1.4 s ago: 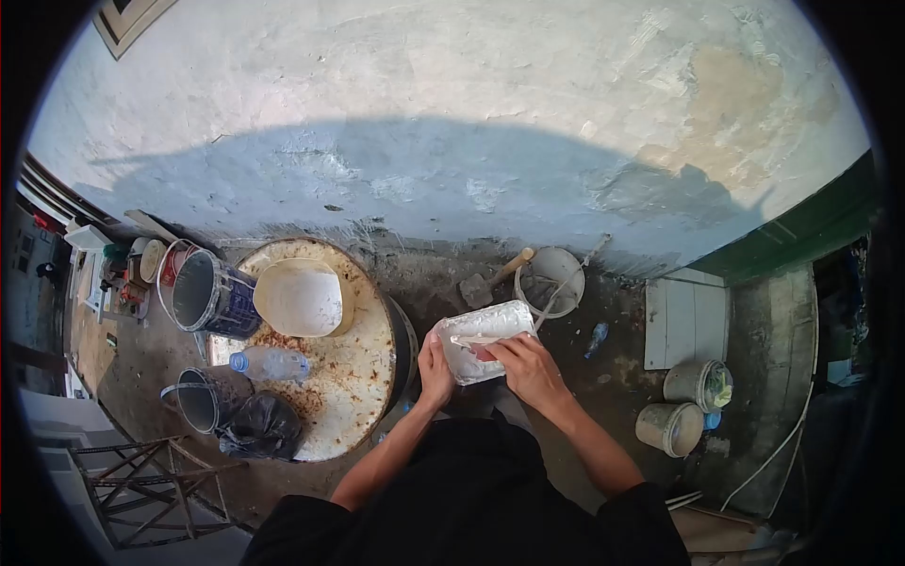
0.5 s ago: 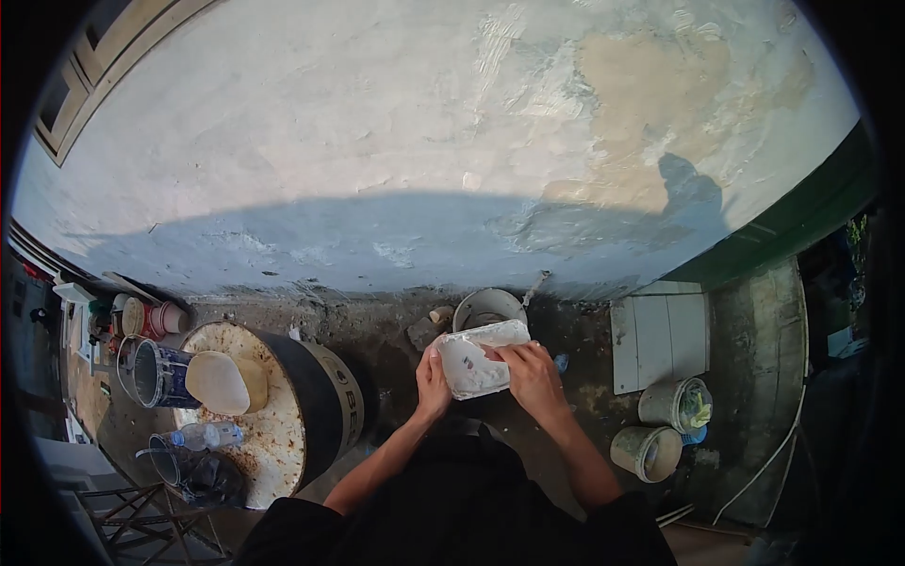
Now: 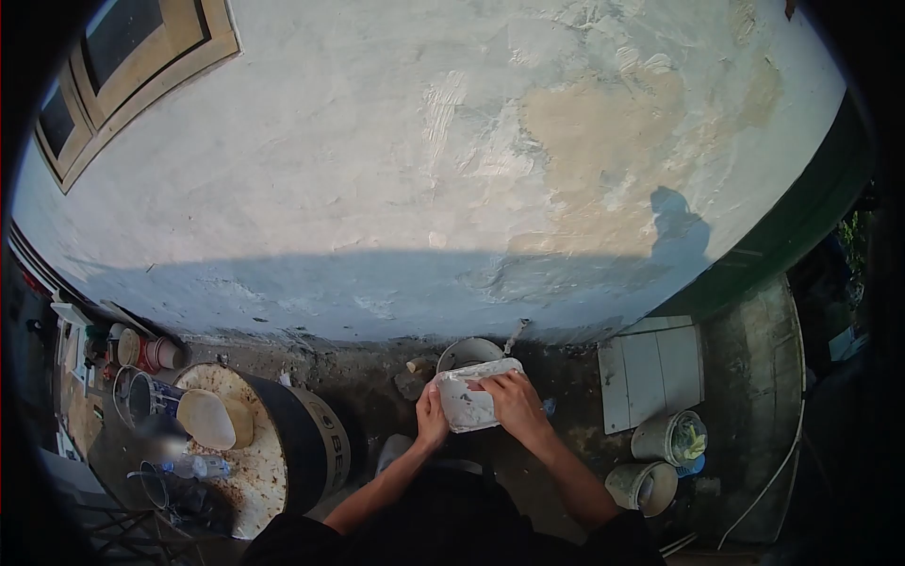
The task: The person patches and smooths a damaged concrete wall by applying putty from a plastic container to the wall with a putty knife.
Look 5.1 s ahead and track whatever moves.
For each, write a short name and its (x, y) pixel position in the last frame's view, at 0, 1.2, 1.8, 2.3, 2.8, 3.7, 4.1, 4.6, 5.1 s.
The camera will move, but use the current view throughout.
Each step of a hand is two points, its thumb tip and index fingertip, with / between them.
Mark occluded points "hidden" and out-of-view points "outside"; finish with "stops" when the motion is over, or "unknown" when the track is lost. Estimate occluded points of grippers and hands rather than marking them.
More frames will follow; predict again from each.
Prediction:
white rectangular plastic putty container: (479, 393) (444, 350) (457, 362) (463, 356) (468, 350) (447, 354) (446, 353) (456, 359) (468, 362)
red putty knife: (475, 383) (434, 349) (446, 373) hidden hidden (420, 372) (425, 370) (432, 369) (438, 366)
left hand: (433, 385)/(448, 378) (399, 336)/(416, 333) (416, 354)/(424, 346) unknown
right hand: (495, 394)/(481, 384) (457, 361)/(446, 348) (457, 382)/(449, 373) unknown

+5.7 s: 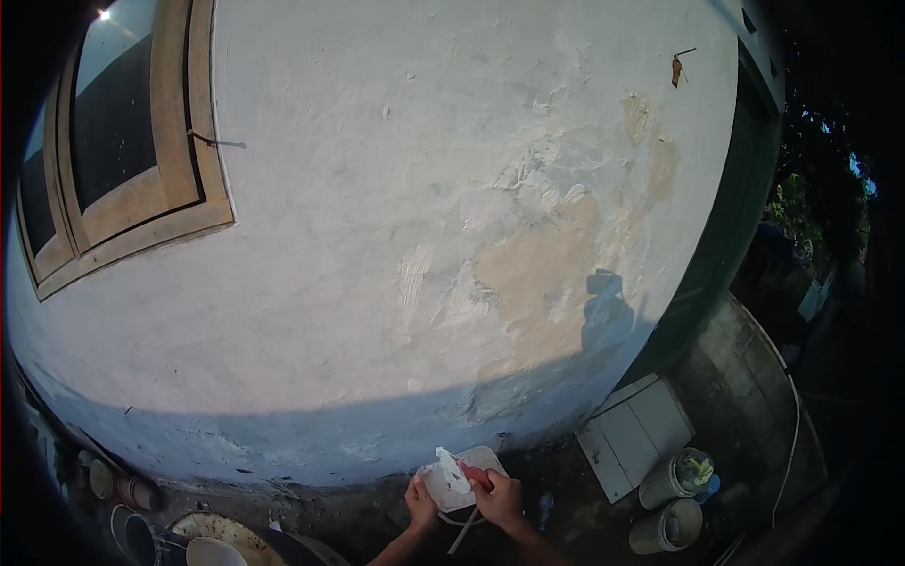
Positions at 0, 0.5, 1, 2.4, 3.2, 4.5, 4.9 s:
white rectangular plastic putty container: (462, 478) (453, 475) (445, 486) (422, 425) (418, 441) (416, 449) (409, 455)
red putty knife: (461, 471) (451, 461) (443, 475) (425, 314) (453, 310) (490, 272) (434, 338)
left hand: (416, 478)/(428, 471) (407, 475)/(421, 470) (400, 487)/(415, 484) (381, 417)/(396, 411) (372, 436)/(386, 432) (367, 446)/(380, 440) (361, 451)/(374, 446)
right hand: (472, 481)/(481, 482) (458, 476)/(470, 476) (450, 488)/(460, 488) (422, 343)/(423, 317) (445, 336)/(449, 316) (492, 301)/(500, 274) (431, 367)/(431, 340)

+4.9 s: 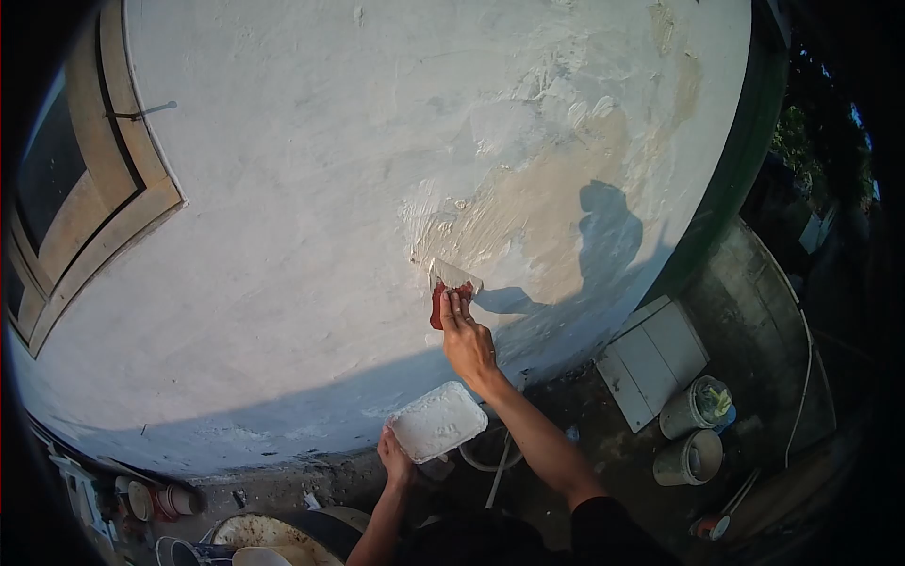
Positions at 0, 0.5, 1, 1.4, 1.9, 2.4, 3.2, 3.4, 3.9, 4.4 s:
white rectangular plastic putty container: (437, 422) (436, 428) (432, 431) (427, 432) (432, 433) (441, 432) (429, 439) (439, 434) stops
red putty knife: (451, 289) (477, 229) (534, 195) (397, 250) (558, 196) (472, 251) (404, 261) (479, 246) (453, 228) (630, 158)
right hand: (452, 323)/(448, 292) (471, 264)/(475, 236) (523, 224)/(530, 200) (400, 293)/(402, 256) (549, 222)/(554, 201) (475, 287)/(479, 261) (398, 296)/(407, 264) (484, 284)/(488, 257) (444, 268)/(451, 236) (629, 186)/(633, 168)

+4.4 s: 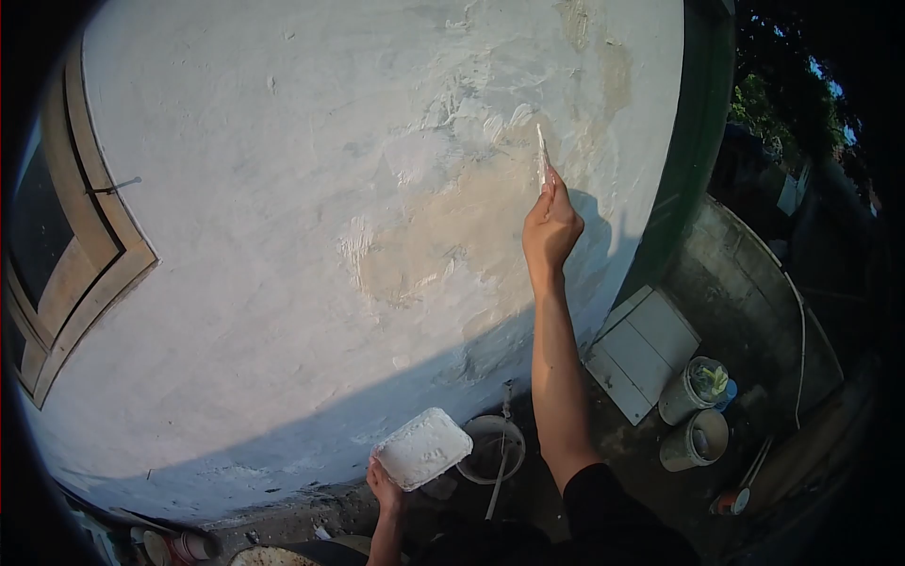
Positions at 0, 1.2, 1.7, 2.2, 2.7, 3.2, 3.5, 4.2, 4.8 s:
white rectangular plastic putty container: (423, 449) (443, 444) (480, 436) (517, 404) (532, 403) (519, 409) (511, 414) (508, 410) (506, 338)
red putty knife: (544, 160) (443, 429) (489, 418) (551, 376) (540, 388) (523, 391) (509, 400) (510, 381) (532, 245)
left hand: (371, 458)/(382, 445) (395, 445)/(408, 433) (435, 442)/(448, 431) (477, 417)/(486, 409) (491, 412)/(501, 402) (472, 414)/(484, 405) (464, 418)/(476, 408) (458, 413)/(471, 403) (454, 347)/(469, 339)
right hand: (547, 188)/(549, 169) (466, 437)/(458, 429) (501, 423)/(503, 417) (559, 380)/(558, 375) (555, 383)/(549, 384) (536, 394)/(536, 389) (521, 401)/(522, 396) (521, 382)/(521, 378) (545, 246)/(539, 239)

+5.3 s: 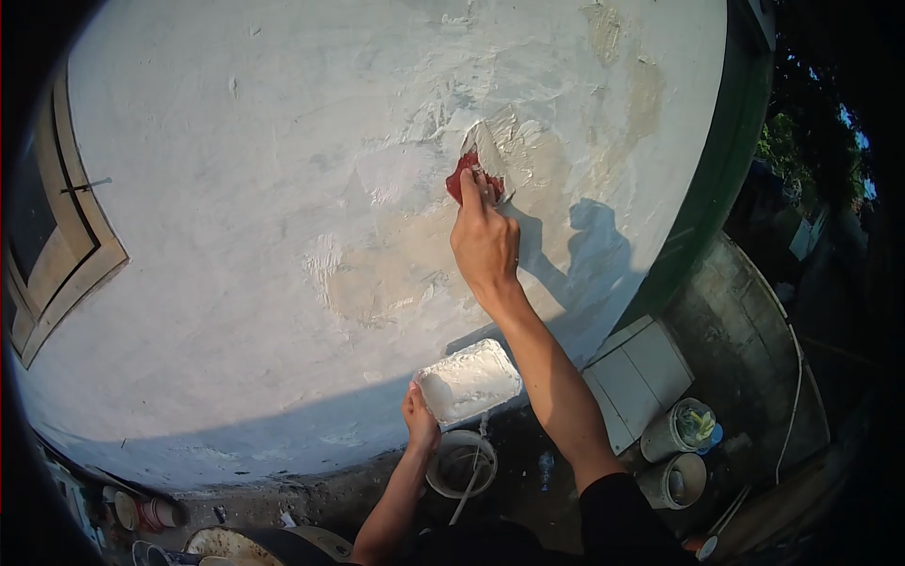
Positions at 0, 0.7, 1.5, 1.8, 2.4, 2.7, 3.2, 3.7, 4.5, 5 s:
white rectangular plastic putty container: (467, 383) (455, 401) (441, 411) (431, 422) (429, 441) (440, 443) (462, 449) (457, 451) (467, 455) (464, 457)
red putty knife: (475, 167) (480, 154) (430, 176) (356, 253) (393, 319) (456, 381) (496, 422) (491, 439) (470, 448) (470, 453)
left hand: (411, 383)/(430, 376) (399, 402)/(418, 394) (386, 413)/(406, 407) (380, 421)/(399, 413) (382, 442)/(397, 433) (391, 446)/(407, 441) (418, 456)/(427, 445) (416, 458)/(429, 449) (423, 456)/(437, 449) (419, 457)/(436, 453)
right hand: (468, 200)/(471, 171) (465, 190)/(472, 161) (427, 213)/(422, 179) (375, 284)/(356, 254) (409, 347)/(399, 322) (473, 393)/(471, 382) (509, 438)/(509, 427) (499, 444)/(501, 440) (488, 448)/(484, 445) (483, 453)/(482, 451)

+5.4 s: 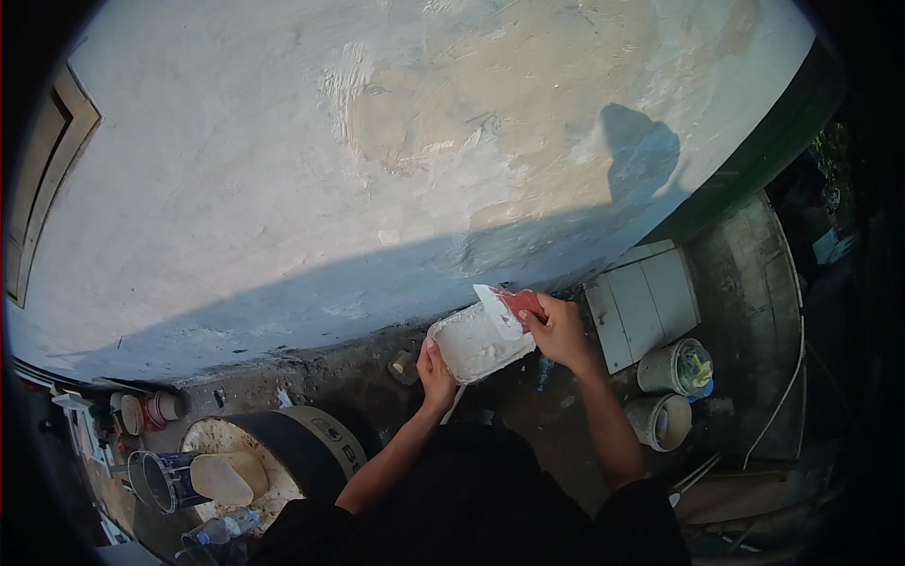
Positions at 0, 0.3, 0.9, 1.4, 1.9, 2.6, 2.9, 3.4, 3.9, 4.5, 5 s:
white rectangular plastic putty container: (481, 341) (478, 334) (480, 334) (474, 333) (478, 330) (460, 324) (443, 323) (447, 326) (453, 329) (373, 331) (382, 312)
red putty knife: (511, 308) (522, 323) (500, 332) (489, 334) (477, 330) (476, 318) (468, 301) (495, 290) (501, 271) (343, 180) (381, 177)
left hand: (429, 340)/(447, 333) (430, 338)/(449, 333) (438, 341)/(446, 326) (428, 339)/(437, 325) (432, 338)/(439, 323) (412, 333)/(424, 320) (397, 326)/(412, 313) (399, 327)/(416, 317) (401, 332)/(418, 324) (326, 336)/(346, 327) (330, 319)/(351, 313)
right hand: (523, 315)/(529, 313) (531, 331)/(531, 324) (510, 341)/(511, 336) (498, 341)/(500, 335) (483, 338)/(486, 331) (486, 325)/(491, 316) (478, 311)/(483, 306) (502, 302)/(506, 296) (510, 283)/(515, 277) (328, 220)/(331, 201) (392, 205)/(399, 200)

